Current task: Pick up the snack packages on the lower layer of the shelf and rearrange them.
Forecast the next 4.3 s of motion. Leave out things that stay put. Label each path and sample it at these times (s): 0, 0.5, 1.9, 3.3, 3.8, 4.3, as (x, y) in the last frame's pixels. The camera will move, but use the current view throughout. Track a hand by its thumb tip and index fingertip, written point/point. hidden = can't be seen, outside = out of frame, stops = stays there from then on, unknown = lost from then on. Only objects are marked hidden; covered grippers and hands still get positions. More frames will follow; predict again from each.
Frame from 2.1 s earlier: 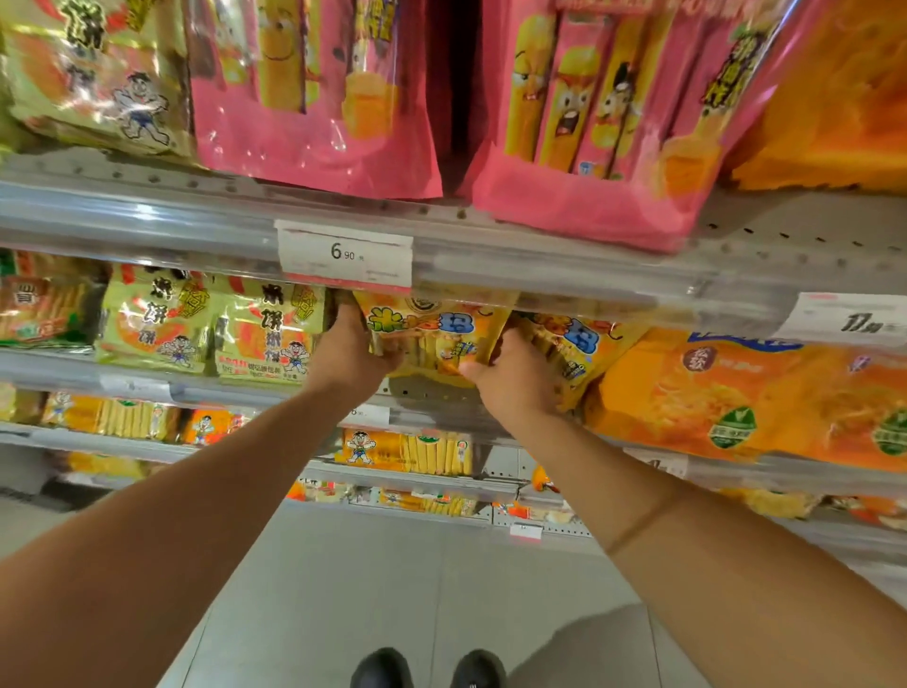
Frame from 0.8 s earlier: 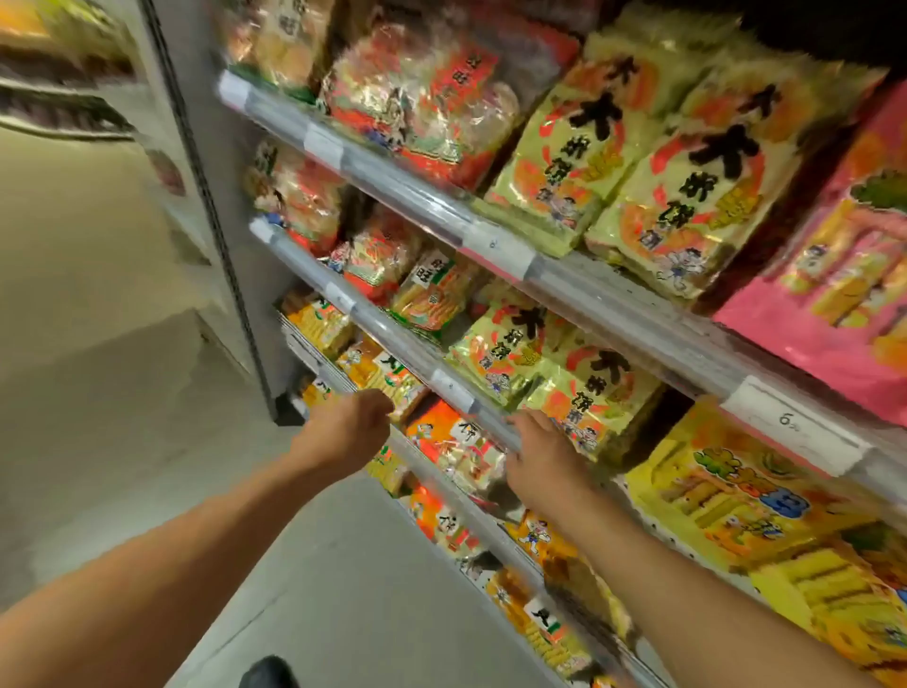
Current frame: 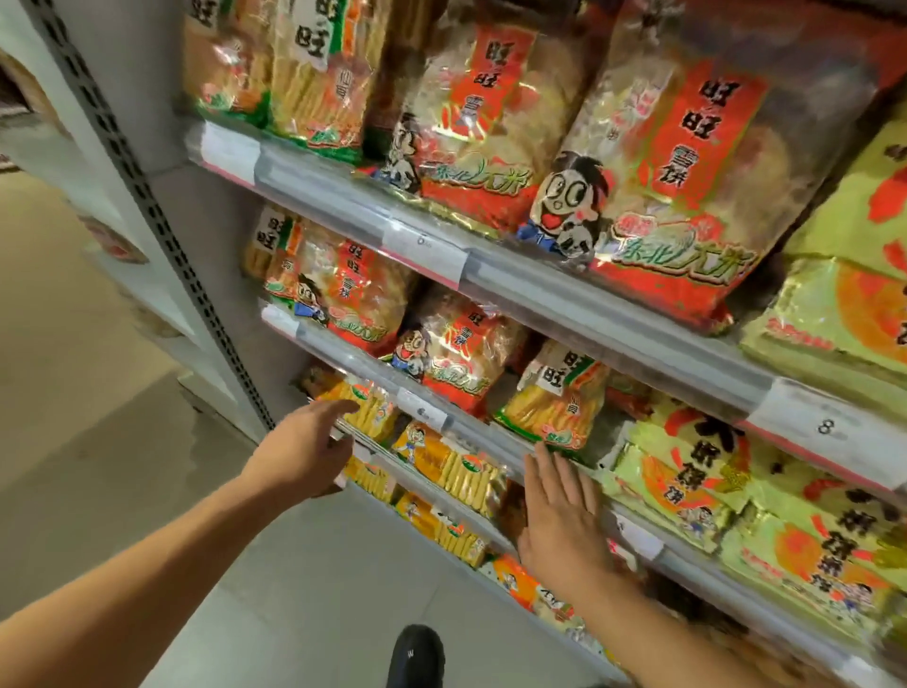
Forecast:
small red and clear snow cracker bag: (347, 287) (347, 287) (333, 291) (240, 324) (463, 397) (568, 406)
small green and clear senbei bag: (556, 394) (556, 394) (506, 368) (340, 284) stops
left hand: (345, 438)/(358, 403) (357, 402)/(388, 372) (308, 296)/(300, 264) (211, 366)/(200, 327) (425, 430)/(421, 387) (524, 405)/(524, 360)
right hand: (524, 522)/(532, 449) (507, 494)/(526, 442) (482, 354)/(562, 370) (307, 332)/(319, 327) (476, 444)/(527, 421) (609, 414)/(618, 430)

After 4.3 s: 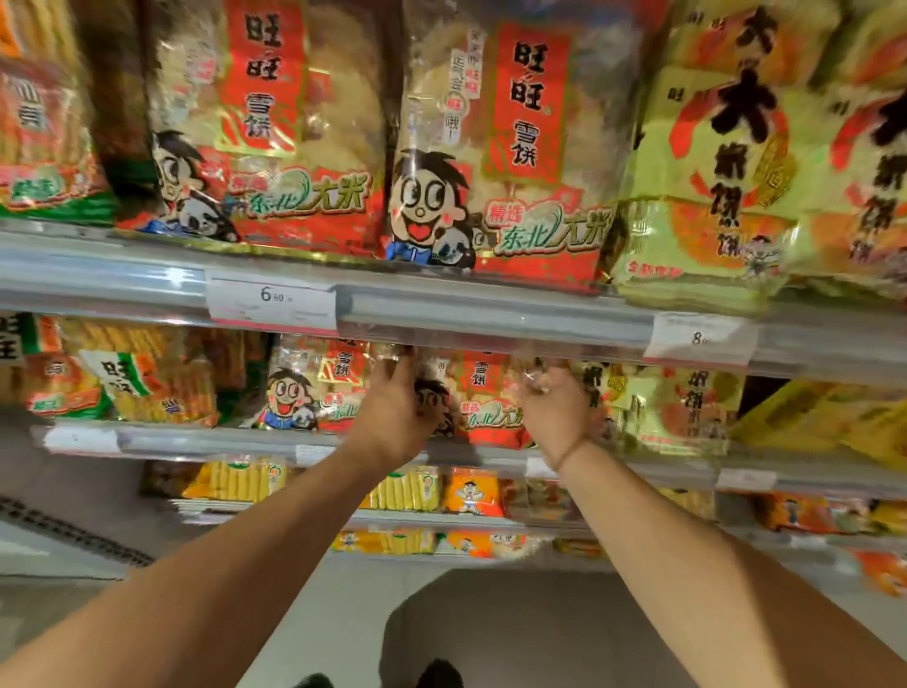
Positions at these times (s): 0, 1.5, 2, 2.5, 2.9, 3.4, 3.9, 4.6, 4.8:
large red-orange snow cracker bag: (499, 494) (499, 494) (499, 494) (499, 494) (514, 463) (525, 478) (581, 615) outside outside
left hand: (437, 407)/(417, 362) (304, 488)/(324, 422) (312, 502)/(329, 429) (482, 574)/(481, 543) (482, 510)/(477, 495) (485, 492)/(472, 498) (547, 660)/(521, 654) outside outside
right hand: (511, 378)/(524, 389) (504, 516)/(510, 435) (521, 524)/(516, 442) (573, 534)/(581, 513) (542, 493)/(570, 478) (571, 496)/(583, 480) (650, 680)/(661, 634) outside outside

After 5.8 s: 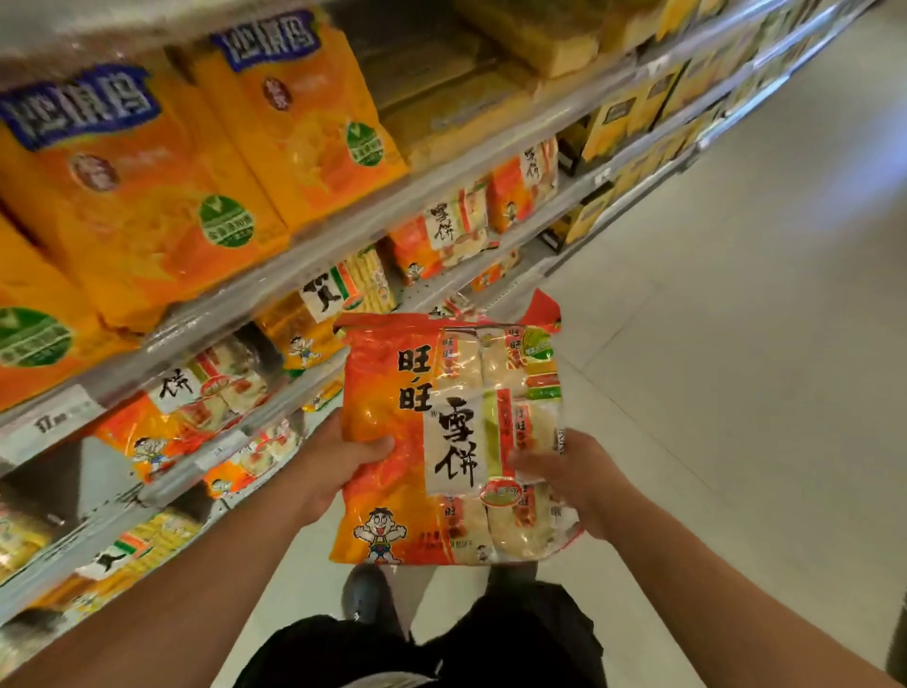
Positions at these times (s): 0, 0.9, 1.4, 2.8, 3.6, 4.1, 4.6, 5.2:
large red-orange snow cracker bag: (453, 437) (457, 353) (467, 348) (323, 266) (320, 278) (326, 295) stops
large yellow-orange senbei bag: (326, 301) (326, 301) (318, 292) (423, 462) (414, 415) (414, 429) (285, 628) outside
left hand: (402, 440)/(383, 407) (343, 344)/(324, 338) (296, 325)/(264, 326) (436, 516)/(412, 508) (433, 469)/(408, 467) (439, 486)/(406, 485) outside outside
right hand: (503, 464)/(510, 449) (511, 348)/(492, 340) (515, 349)/(494, 341) (372, 274)/(368, 270) (364, 290)/(350, 273) (436, 346)/(436, 351) (340, 531)/(320, 516) outside

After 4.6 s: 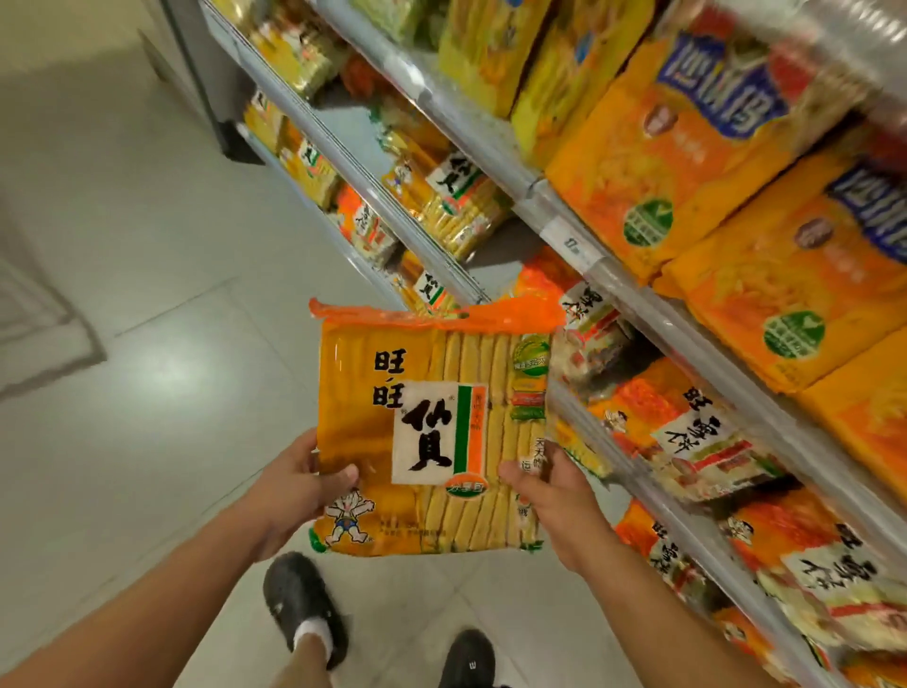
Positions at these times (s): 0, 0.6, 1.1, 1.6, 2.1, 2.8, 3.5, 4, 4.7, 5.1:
large yellow-orange senbei bag: (432, 428) (237, 255) (202, 122) (216, 112) (300, 126) (405, 108) (402, 123) (396, 137) stops
left hand: (359, 475)/(350, 432) (129, 253)/(120, 233) (117, 83)/(103, 67) (157, 50)/(165, 41) (230, 84)/(257, 65) (342, 91)/(354, 57) (336, 108)/(349, 87) (311, 136)/(323, 129) (343, 218)/(350, 195) (345, 205)/(348, 191)
right hand: (499, 469)/(509, 448) (289, 267)/(311, 256) (242, 126)/(256, 135) (208, 110)/(231, 142) (293, 133)/(286, 141) (402, 122)/(402, 142) (391, 143)/(416, 152) (365, 157)/(382, 149) (366, 248)/(393, 259) (375, 236)/(384, 237)

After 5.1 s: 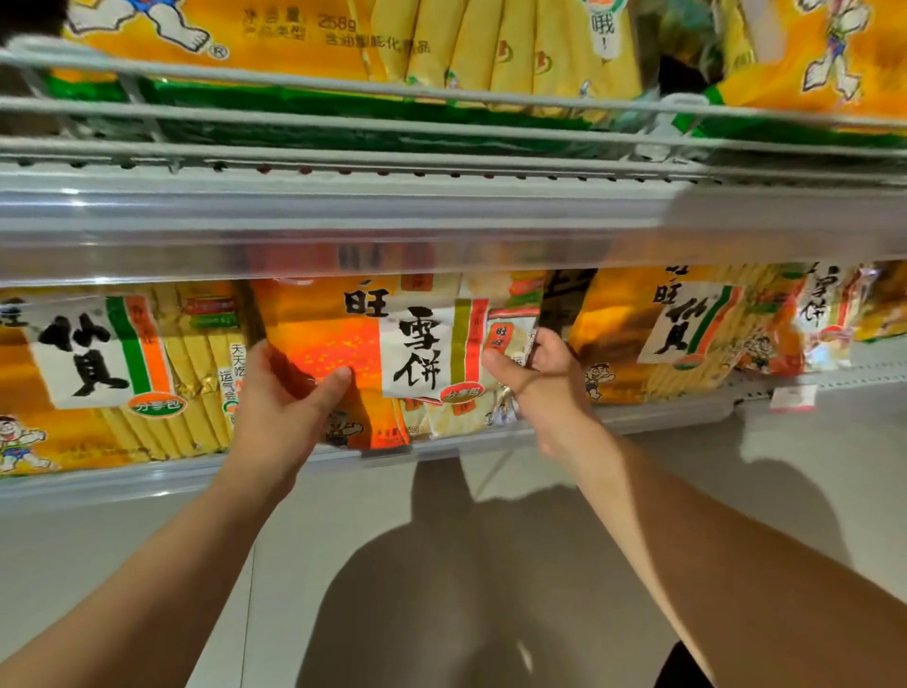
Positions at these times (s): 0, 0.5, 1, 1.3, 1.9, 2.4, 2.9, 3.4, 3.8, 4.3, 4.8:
large red-orange snow cracker bag: (401, 355) (449, 442) hidden hidden outside outside outside outside outside outside outside
large yellow-orange senbei bag: hidden hidden outside outside outside outside outside outside (880, 284) outside outside
left hand: (345, 369)/(304, 339) (364, 522)/(321, 498) unknown
right hand: (481, 356)/(499, 338) (546, 514)/(566, 478) unknown

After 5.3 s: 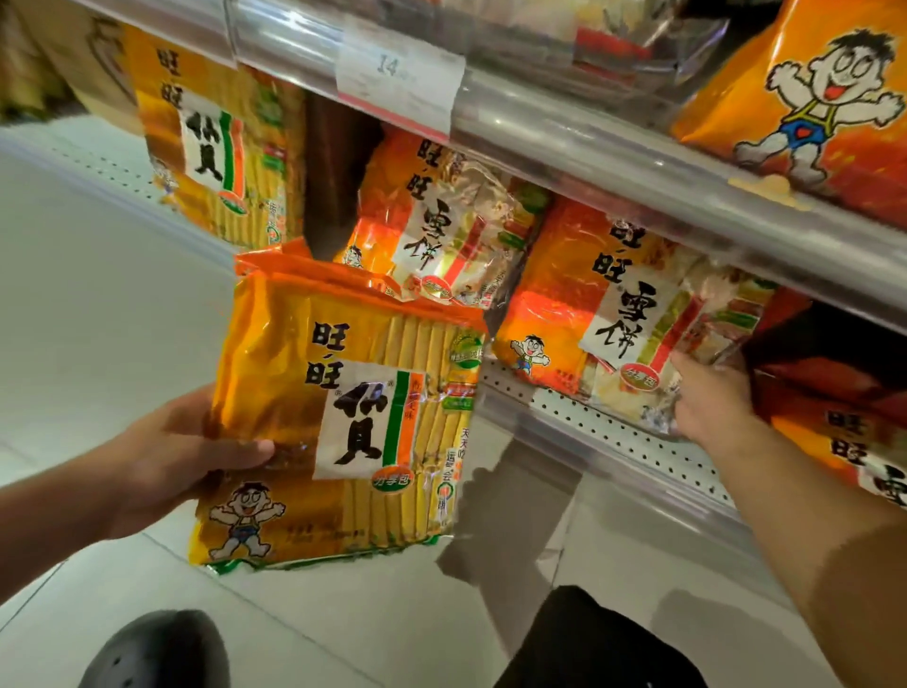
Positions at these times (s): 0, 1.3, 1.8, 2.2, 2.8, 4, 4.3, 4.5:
large red-orange snow cracker bag: (631, 312) (599, 336) (599, 336) (599, 336) hidden hidden hidden hidden
large yellow-orange senbei bag: (344, 414) (354, 355) outside outside outside (17, 52) (23, 57) (5, 48)
left hand: (272, 465)/(285, 408) (285, 382)/(310, 348) outside outside outside outside outside/(4, 41) outside
right hand: (663, 346)/(680, 338) (446, 425)/(475, 397) outside/(60, 290) outside outside/(18, 118) (127, 142)/(127, 118) (132, 144)/(131, 120) (94, 143)/(122, 126)

